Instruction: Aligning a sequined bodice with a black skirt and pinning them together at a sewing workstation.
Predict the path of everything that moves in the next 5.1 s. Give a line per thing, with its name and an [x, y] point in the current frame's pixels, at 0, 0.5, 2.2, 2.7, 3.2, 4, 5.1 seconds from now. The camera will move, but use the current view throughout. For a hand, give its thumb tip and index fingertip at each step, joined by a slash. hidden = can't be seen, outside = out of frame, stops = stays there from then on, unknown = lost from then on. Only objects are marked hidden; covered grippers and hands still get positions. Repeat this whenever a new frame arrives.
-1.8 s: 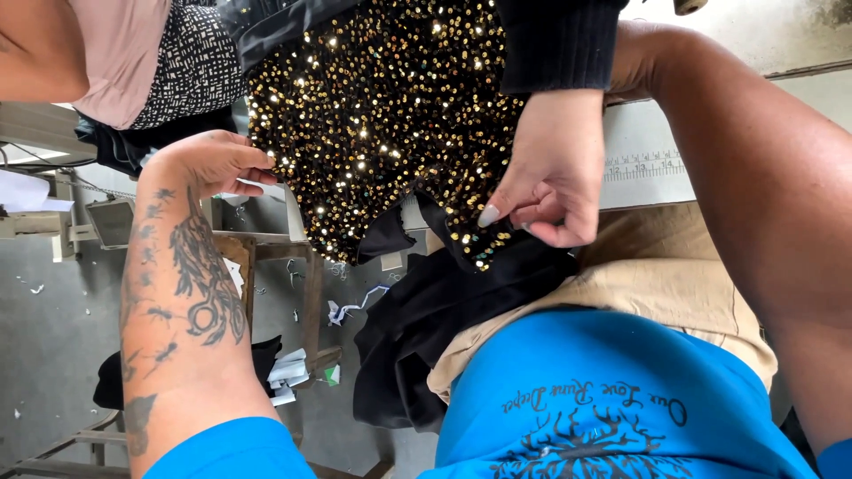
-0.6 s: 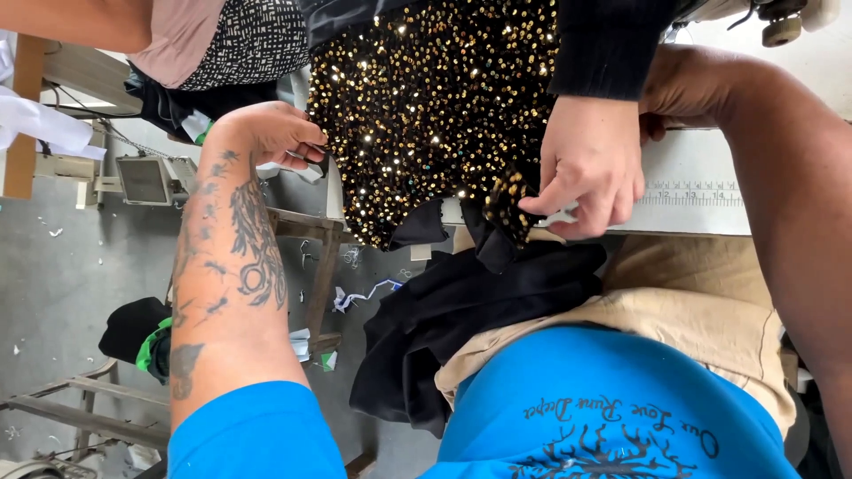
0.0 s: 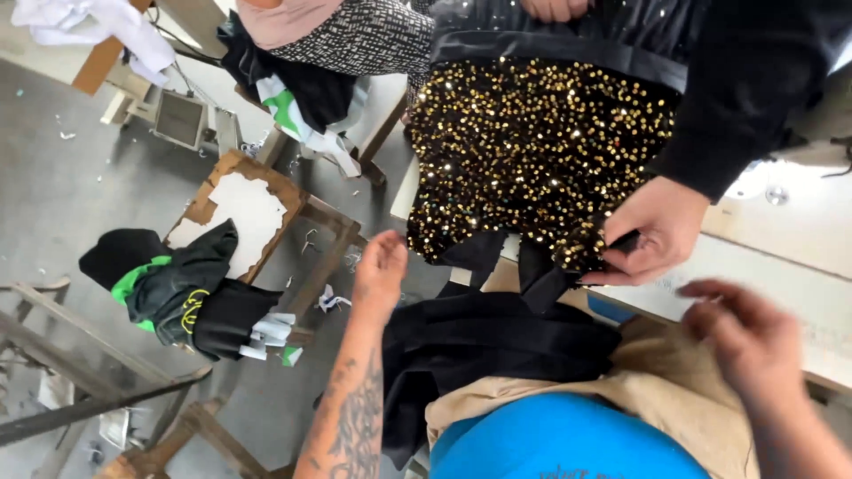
gold-sequined black dress with tulle skirt: [539, 133] [540, 136] hidden [548, 133] [545, 138] [532, 137] [510, 149]
left hand: [402, 249]/[397, 235] [403, 224]/[405, 213] unknown
right hand: [700, 312]/[685, 293] [634, 296]/[631, 291] unknown

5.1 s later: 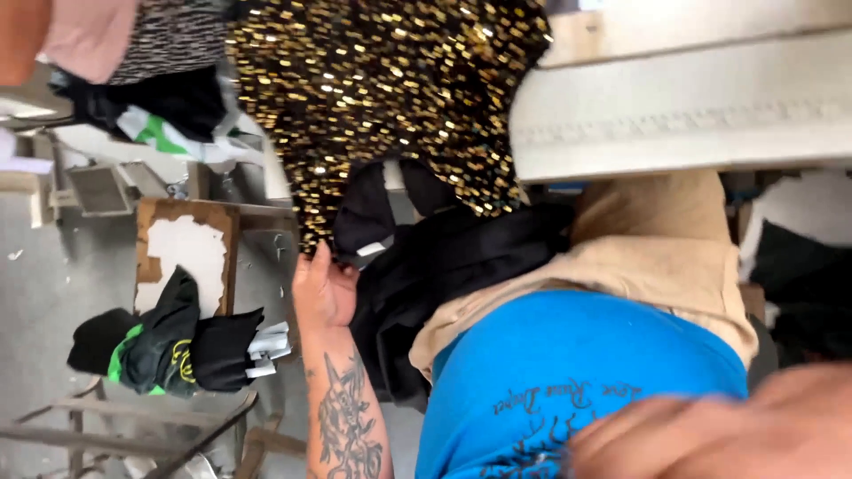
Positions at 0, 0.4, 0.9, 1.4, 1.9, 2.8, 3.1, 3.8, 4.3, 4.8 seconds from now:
gold-sequined black dress with tulle skirt: [389, 73] [402, 55] [418, 80] [421, 74] [410, 48] [387, 72] [378, 61] [382, 64] [402, 39] [393, 35]
left hand: [321, 239]/[320, 238] [327, 249]/[325, 240] [332, 248]/[328, 247] [334, 245]/[330, 243] [337, 242]/[335, 239] [334, 243]/[334, 237] [332, 242]/[329, 242] [331, 245]/[328, 241] [315, 230]/[307, 215] [323, 231]/[319, 229]

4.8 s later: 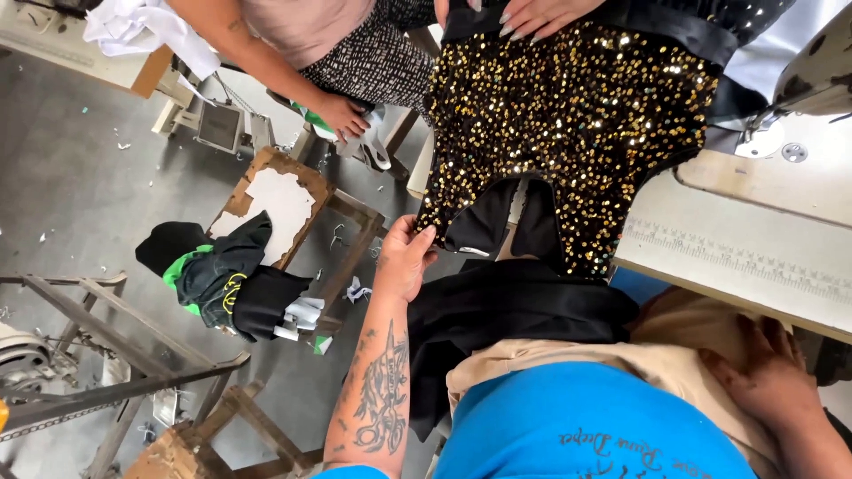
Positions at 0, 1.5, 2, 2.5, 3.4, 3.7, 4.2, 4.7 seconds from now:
gold-sequined black dress with tulle skirt: [566, 100] [568, 94] [566, 90] [567, 89] [562, 98] [567, 123] [568, 123] [581, 92]
left hand: [430, 227]/[425, 225] [422, 227]/[422, 225] [422, 227]/[422, 223] [420, 224]/[420, 222] [415, 213]/[415, 209] [442, 217]/[444, 226] [461, 227]/[460, 228] [470, 222]/[467, 226]
right hand: [704, 350]/[742, 310] [705, 352]/[745, 315] [706, 351]/[744, 317] [705, 351]/[745, 313] [671, 331]/[663, 314] [605, 283]/[591, 280] [588, 264]/[584, 276] [583, 248]/[576, 269]

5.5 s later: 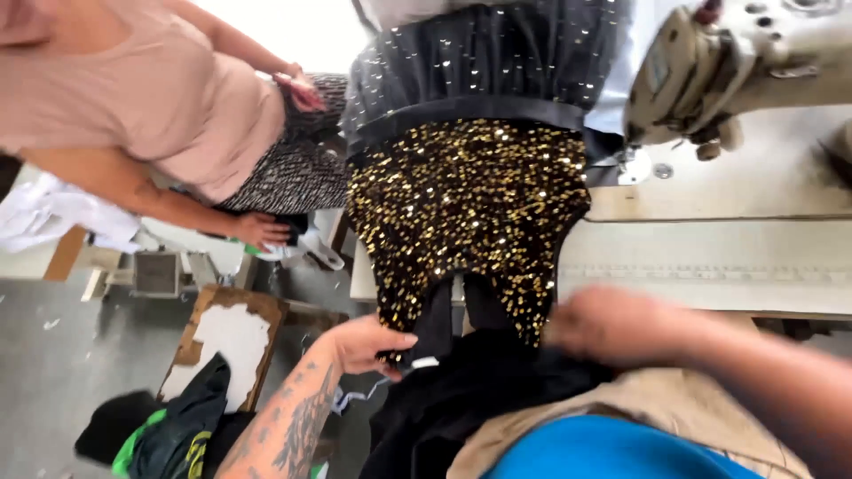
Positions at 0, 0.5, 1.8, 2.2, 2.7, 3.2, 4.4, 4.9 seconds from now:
gold-sequined black dress with tulle skirt: [466, 186] [461, 181] [467, 214] [468, 215] [468, 207] [470, 182] stops
left hand: [414, 344]/[419, 332] [417, 341]/[422, 335] [535, 343]/[535, 342] [545, 334]/[536, 332] stops
right hand: [539, 331]/[552, 329] [530, 152]/[519, 140] [557, 333]/[558, 345] [560, 327]/[561, 338] [559, 332]/[562, 346] stops

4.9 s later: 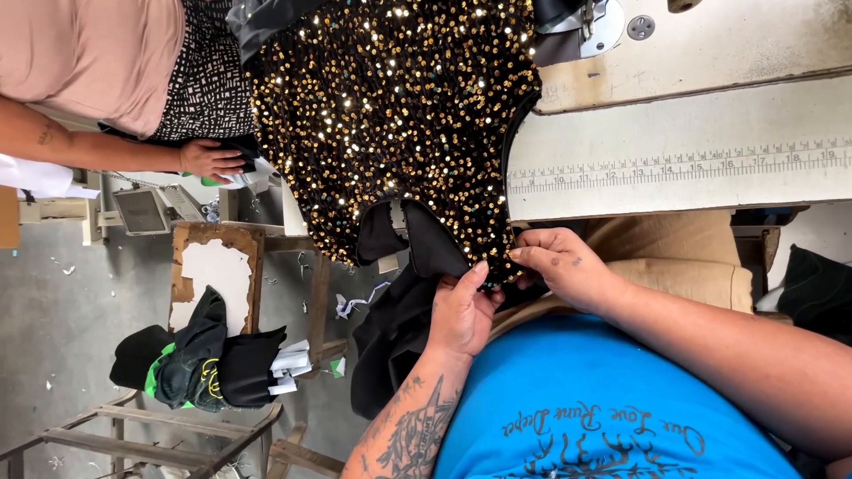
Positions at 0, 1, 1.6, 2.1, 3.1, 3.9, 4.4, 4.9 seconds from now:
gold-sequined black dress with tulle skirt: [395, 93] [393, 101] [393, 98] [392, 96] [394, 109] [390, 93] [397, 93] [409, 121]
left hand: [491, 257]/[484, 255] [490, 256]/[484, 255] [490, 257]/[484, 254] [490, 258]/[485, 254] [488, 257]/[483, 256] [508, 244]/[499, 233] [514, 243]/[512, 238] [462, 287]/[465, 287]
right hand: [508, 253]/[515, 271] [510, 253]/[518, 271] [508, 253]/[516, 271] [508, 253]/[515, 271] [508, 253]/[515, 272] [516, 254]/[516, 262] [543, 99]/[556, 47] [546, 272]/[535, 258]

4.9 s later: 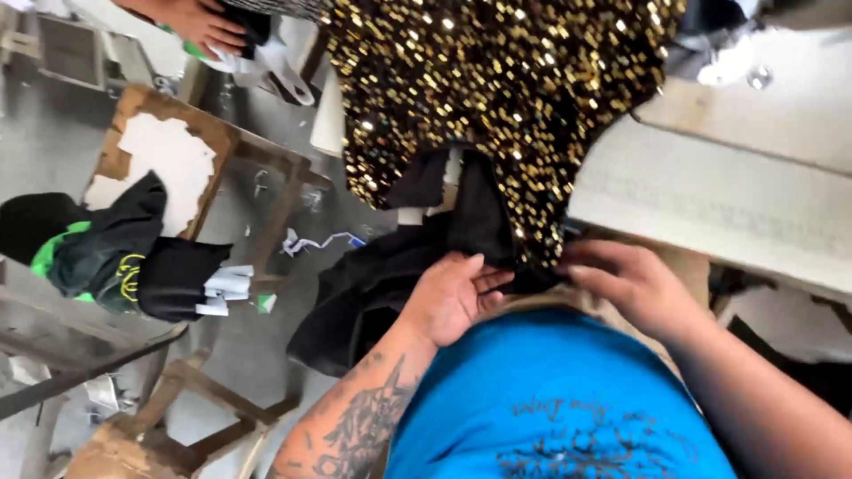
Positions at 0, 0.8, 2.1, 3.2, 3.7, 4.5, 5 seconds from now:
gold-sequined black dress with tulle skirt: [499, 69] [494, 72] [501, 25] [452, 61] [458, 72] [465, 72] [481, 74]
left hand: [483, 261]/[487, 262] [537, 245]/[527, 242] [361, 192]/[364, 189] [352, 193]/[355, 191] [346, 191]/[349, 181] [492, 252]/[506, 241] [516, 256]/[506, 261]
right hand: [580, 272]/[565, 256] [556, 239]/[558, 251] [541, 244]/[543, 258] [670, 225]/[638, 199] [654, 262]/[657, 260] [658, 274]/[657, 272] [555, 254]/[540, 258]

